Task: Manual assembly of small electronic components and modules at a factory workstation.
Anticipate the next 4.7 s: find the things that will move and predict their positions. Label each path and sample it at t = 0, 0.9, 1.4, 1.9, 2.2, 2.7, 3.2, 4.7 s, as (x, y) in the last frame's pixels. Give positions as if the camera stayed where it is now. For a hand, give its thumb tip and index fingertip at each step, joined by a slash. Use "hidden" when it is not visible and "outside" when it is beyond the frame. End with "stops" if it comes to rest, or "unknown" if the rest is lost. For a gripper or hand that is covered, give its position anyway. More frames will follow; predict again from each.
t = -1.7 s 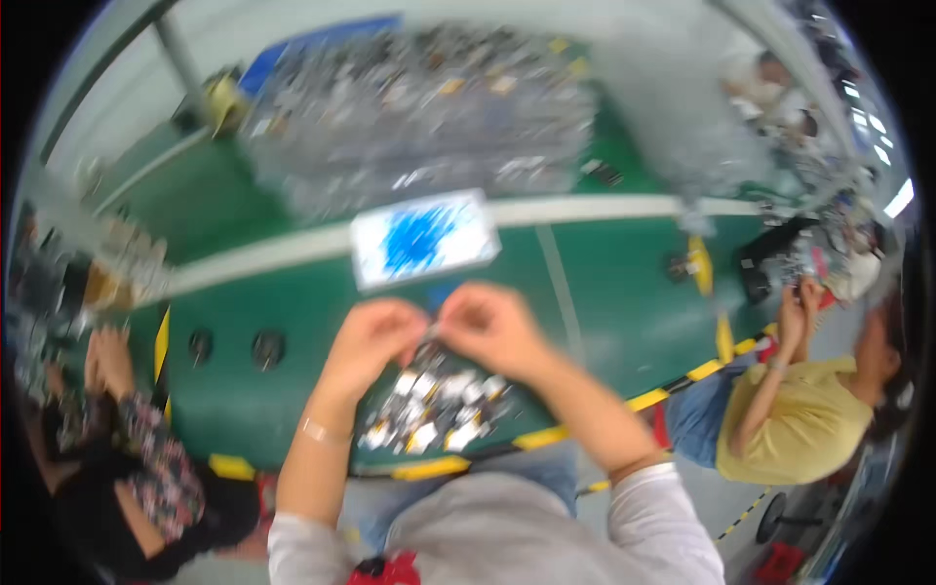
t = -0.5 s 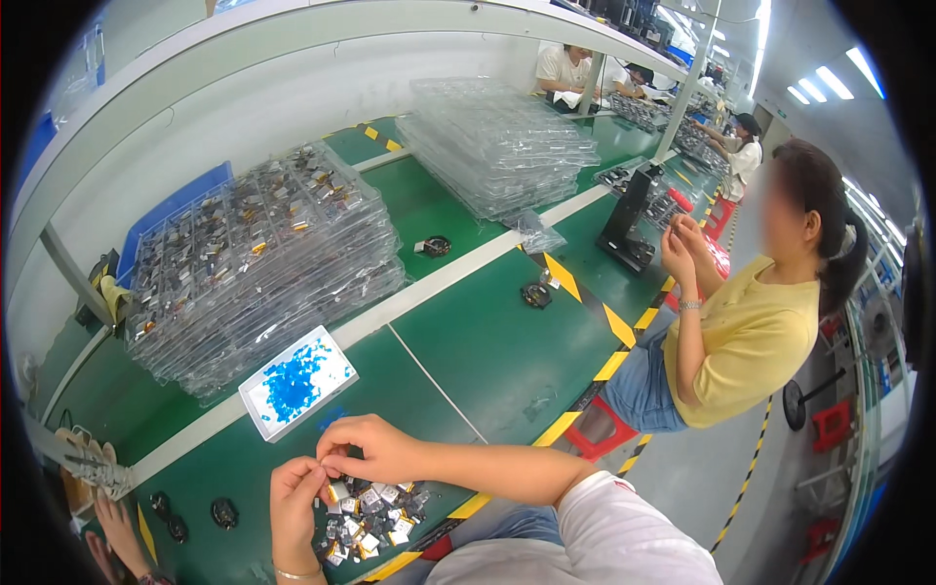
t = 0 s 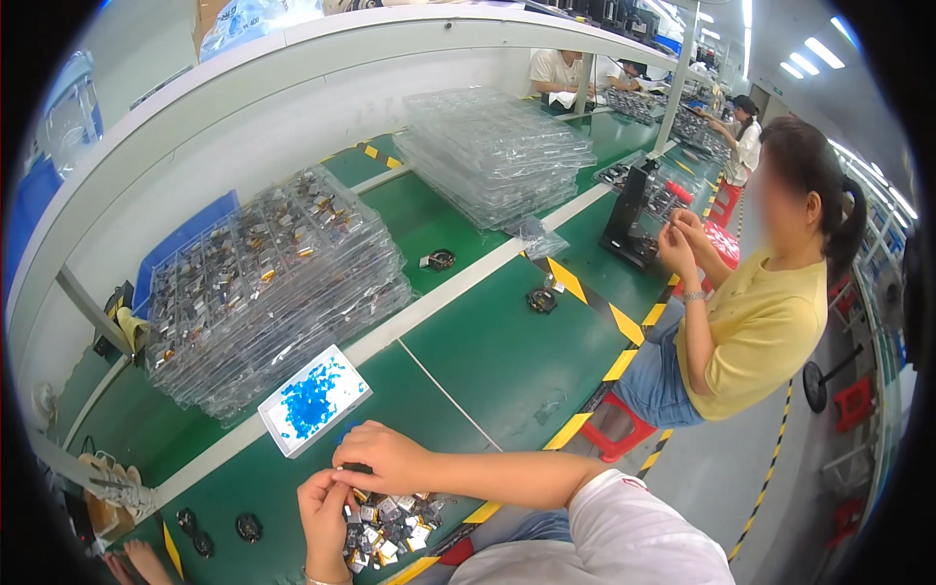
round black watch case: (249, 526) (249, 526) (249, 526) (249, 526) (247, 526) (304, 486) (306, 459) (327, 468)
small battery and circuit module: (351, 471) (356, 476) (359, 479) (349, 456) (359, 433) (363, 434) (363, 440) (361, 452)
left hand: (342, 477)/(353, 479) (348, 480)/(360, 485) (347, 464)/(363, 463) (321, 456)/(344, 444) (241, 516)/(221, 511) (306, 479)/(286, 467) (321, 466)/(304, 453) (336, 465)/(340, 449)
right hand: (342, 474)/(348, 466) (354, 476)/(359, 471) (374, 378)/(354, 369) (355, 462)/(347, 455) (365, 433)/(364, 426) (364, 437)/(364, 430) (365, 445)/(358, 438) (364, 461)/(355, 452)

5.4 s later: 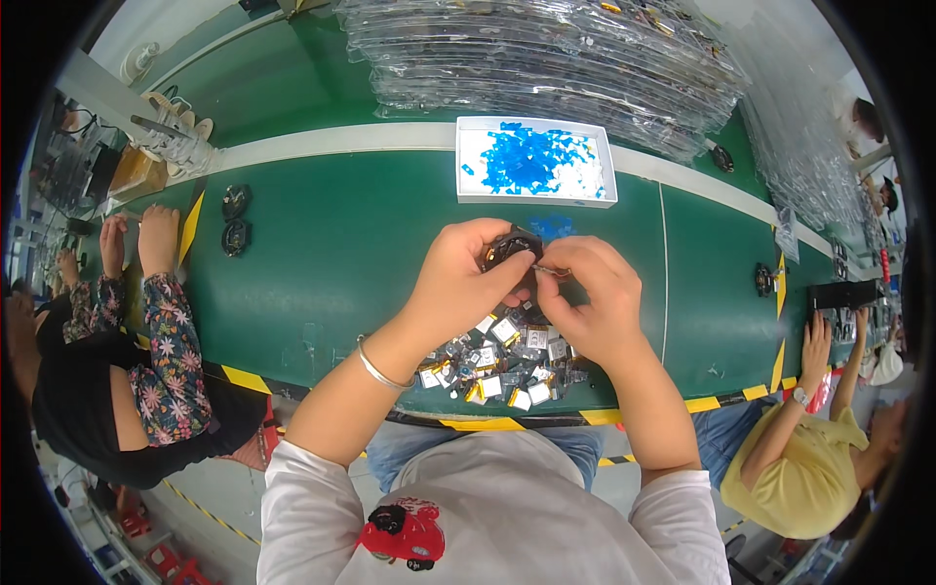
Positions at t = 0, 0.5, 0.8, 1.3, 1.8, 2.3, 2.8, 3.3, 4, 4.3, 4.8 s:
round black watch case: (512, 253) (512, 249) (511, 254) (516, 265) (517, 267) (523, 266) (517, 272) (528, 298) (509, 281) (493, 268) (503, 282)
small battery and circuit module: (551, 271) (556, 252) (554, 259) (561, 252) (565, 253) (572, 259) (561, 251) (547, 263) (511, 229) (496, 220) (502, 229)
left hand: (524, 255)/(538, 248) (526, 242)/(534, 243) (529, 242)/(533, 250) (516, 255)/(531, 251) (516, 254)/(526, 255) (518, 252)/(539, 245) (516, 252)/(535, 253) (541, 291)/(547, 284) (521, 247)/(526, 244) (512, 235)/(513, 238) (518, 243)/(522, 242)
right hand: (549, 272)/(549, 263) (548, 261)/(552, 249) (544, 269)/(549, 259) (548, 266)/(550, 254) (545, 271)/(547, 256) (584, 252)/(578, 239) (584, 249)/(577, 233) (565, 263)/(567, 250) (543, 266)/(545, 258) (568, 250)/(559, 246) (539, 265)/(538, 252)

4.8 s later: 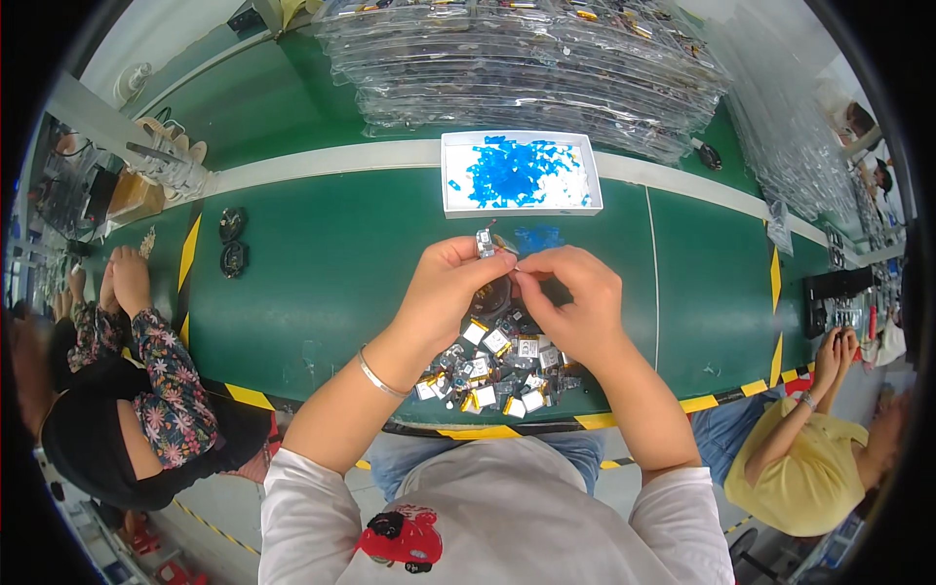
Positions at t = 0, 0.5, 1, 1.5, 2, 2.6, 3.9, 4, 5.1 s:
round black watch case: (490, 295) (510, 278) (506, 280) (546, 292) (711, 296) stops
small battery and circuit module: (487, 244) (522, 233) (513, 231) (562, 264) (709, 265) stops
small battery and circuit module: hidden hidden hidden hidden hidden (510, 280) (523, 278) (520, 281) (524, 312)
left hand: (506, 256)/(510, 254) (515, 274)/(530, 247) (511, 267)/(521, 245) (524, 288)/(520, 273) (510, 310)/(502, 304) (501, 253)/(504, 242) (523, 285)/(531, 281) (521, 284)/(528, 277) (520, 290)/(528, 288)
right hand: (528, 276)/(526, 264) (541, 271)/(543, 262) (539, 270)/(533, 262) (567, 270)/(568, 264) (624, 232)/(631, 221) (521, 293)/(523, 268) (529, 267)/(516, 257) (528, 268)/(514, 259) (588, 214)/(587, 202)

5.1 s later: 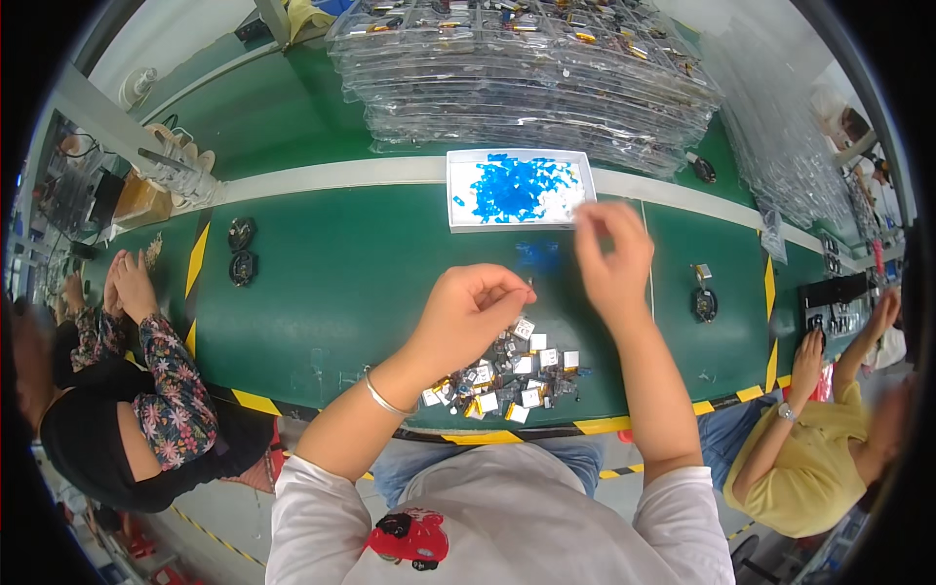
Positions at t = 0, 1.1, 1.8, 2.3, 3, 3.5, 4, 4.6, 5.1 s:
round black watch case: (243, 268) (265, 272) (506, 256) (520, 275) (520, 278) (503, 273) (509, 282) (511, 286) (518, 303)
small battery and circuit module: (522, 322) (549, 282) (568, 261) (561, 279) (558, 279) (547, 277) (548, 277) (545, 275) (541, 258)
left hand: (519, 300)/(526, 299) (294, 274)/(262, 258) (506, 251)/(511, 232) (520, 278)/(529, 252) (521, 278)/(532, 253) (512, 263)/(517, 261) (513, 272)/(520, 271) (504, 269)/(513, 268) (529, 277)/(537, 276)
right hand: (583, 226)/(582, 215) (560, 279)/(560, 274) (566, 268)/(564, 255) (553, 280)/(552, 266) (552, 280)/(549, 269) (537, 282)/(540, 270) (542, 286)/(541, 274) (542, 291)/(541, 266) (544, 275)/(545, 248)

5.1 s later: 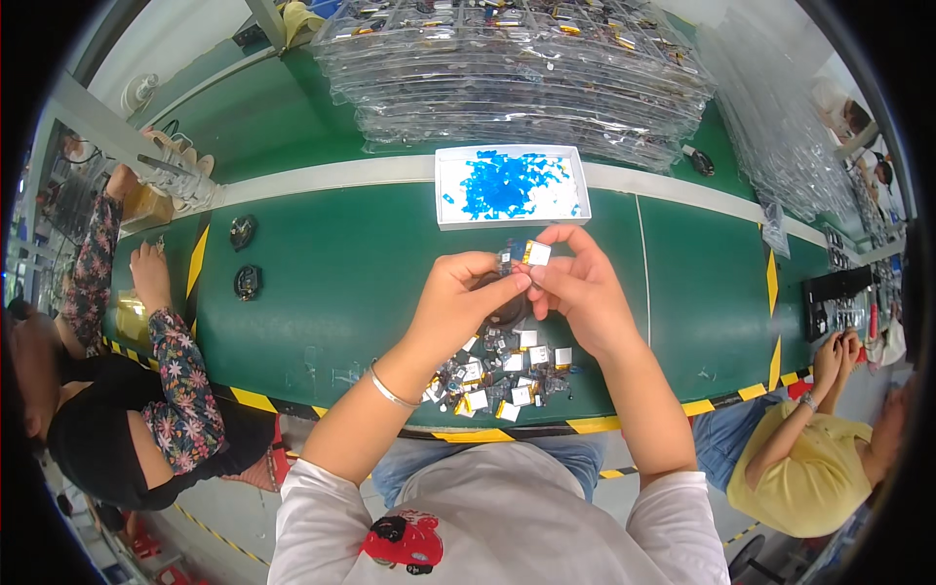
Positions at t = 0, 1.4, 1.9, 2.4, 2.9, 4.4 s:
round black watch case: (503, 300) (478, 300) (494, 293) (504, 281) (507, 279) (725, 309)
small battery and circuit module: (532, 254) (478, 249) (507, 246) (532, 257) (525, 257) (738, 290)
left hand: (520, 274)/(529, 272) (499, 257)/(499, 266) (507, 277)/(522, 263) (516, 286)/(524, 262) (511, 284)/(519, 266) (493, 279)/(493, 273)
right hand: (535, 272)/(537, 245) (539, 278)/(539, 261) (542, 279)/(542, 268) (535, 284)/(536, 275) (531, 275)/(544, 268) (497, 317)/(490, 262)

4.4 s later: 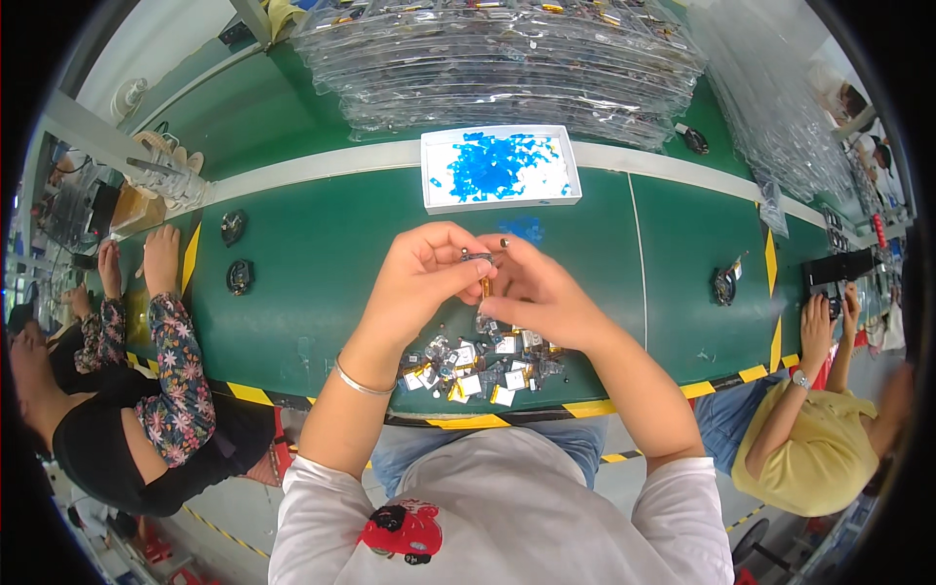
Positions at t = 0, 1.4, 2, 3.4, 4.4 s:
round black watch case: (240, 276) (240, 276) (240, 276) (497, 244) (491, 249)
small battery and circuit module: (484, 272) (513, 272) (496, 242) (539, 248) (531, 245)
left hand: (482, 261)/(481, 255) (509, 281)/(514, 277) (481, 245)/(501, 232) (499, 243)/(509, 220) (498, 250)/(508, 226)
right hand: (488, 300)/(479, 245) (525, 267)/(526, 260) (513, 254)/(515, 226) (531, 251)/(536, 238) (523, 255)/(524, 239)

